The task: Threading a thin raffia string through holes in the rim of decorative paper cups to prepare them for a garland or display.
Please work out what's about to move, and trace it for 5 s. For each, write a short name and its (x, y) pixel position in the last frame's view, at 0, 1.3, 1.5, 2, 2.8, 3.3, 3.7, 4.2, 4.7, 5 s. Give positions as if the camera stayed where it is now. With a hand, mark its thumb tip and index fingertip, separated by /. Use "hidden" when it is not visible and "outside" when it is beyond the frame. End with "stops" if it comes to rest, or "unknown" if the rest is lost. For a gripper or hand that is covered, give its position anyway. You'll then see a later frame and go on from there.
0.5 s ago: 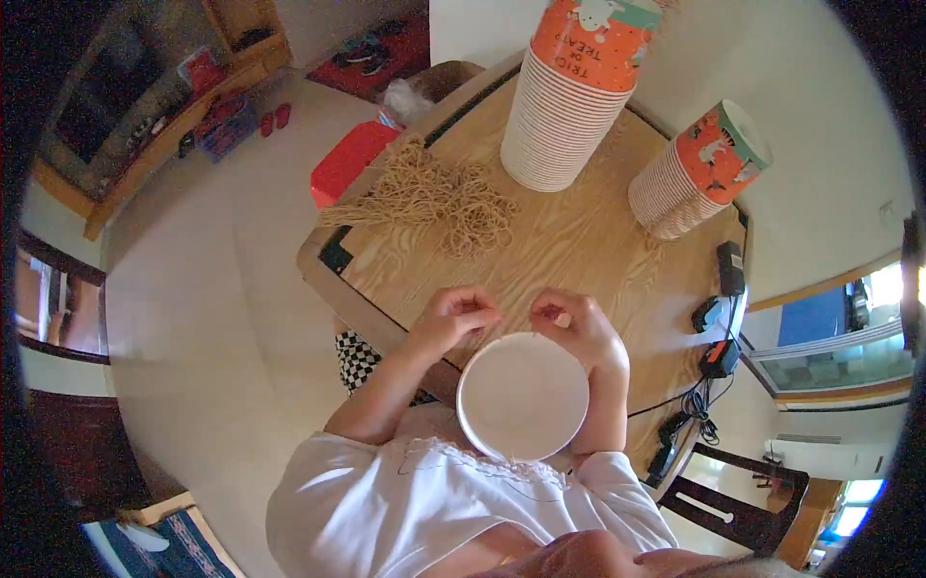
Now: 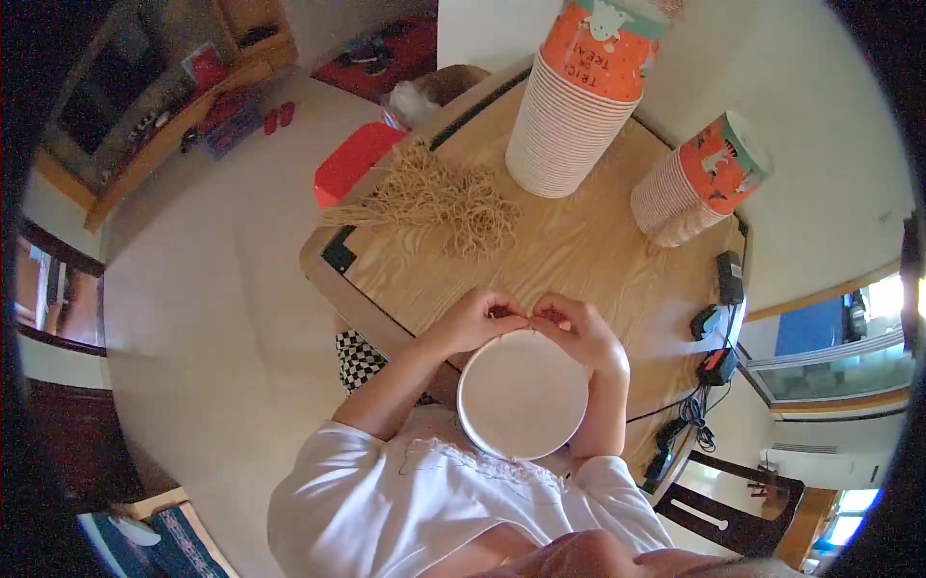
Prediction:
left hand: (523, 324)/(522, 321) (516, 321)/(515, 319) (516, 323)/(515, 321) (512, 325)/(512, 321) (496, 349)/(509, 339) (491, 348)/(506, 341) (490, 347)/(504, 340) (499, 347)/(511, 340) (495, 347)/(510, 340) (503, 348)/(514, 343)
right hand: (537, 323)/(536, 319) (538, 337)/(536, 333) (536, 335)/(535, 329) (542, 335)/(541, 330) outside outside/(404, 575) outside outside/(477, 564) outside (548, 567)/outside

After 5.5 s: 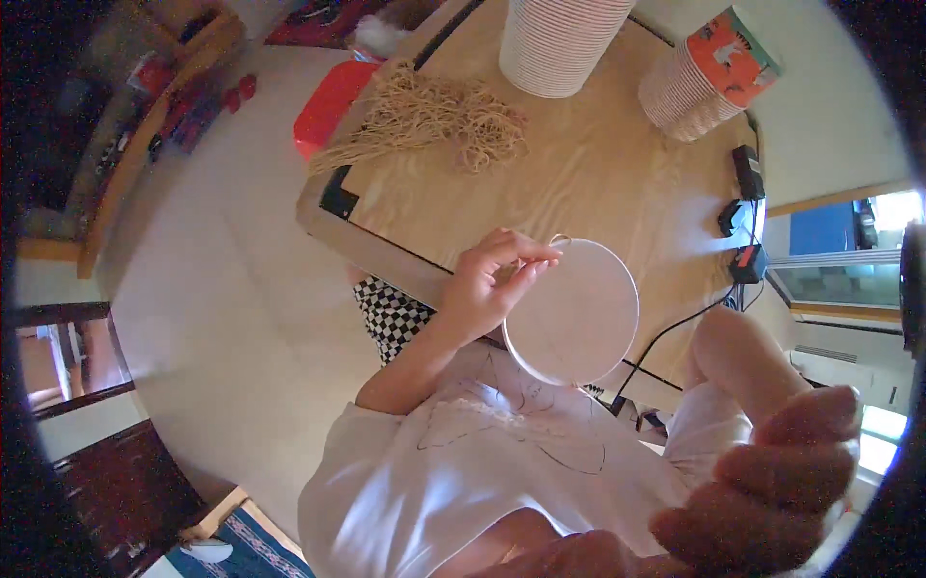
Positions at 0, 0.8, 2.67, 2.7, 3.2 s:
orange Halloween paper cup with white interior and string handle: (570, 311) (575, 312) (565, 304) (561, 306) (559, 268)
left hand: (539, 268)/(554, 255) (535, 257)/(555, 242) (522, 264)/(513, 233) (516, 272)/(508, 243) (503, 260)/(520, 222)
right hand: (640, 527)/(693, 525) (606, 525)/(574, 512) (658, 263)/(652, 242) (656, 256)/(651, 238) (622, 249)/(610, 237)

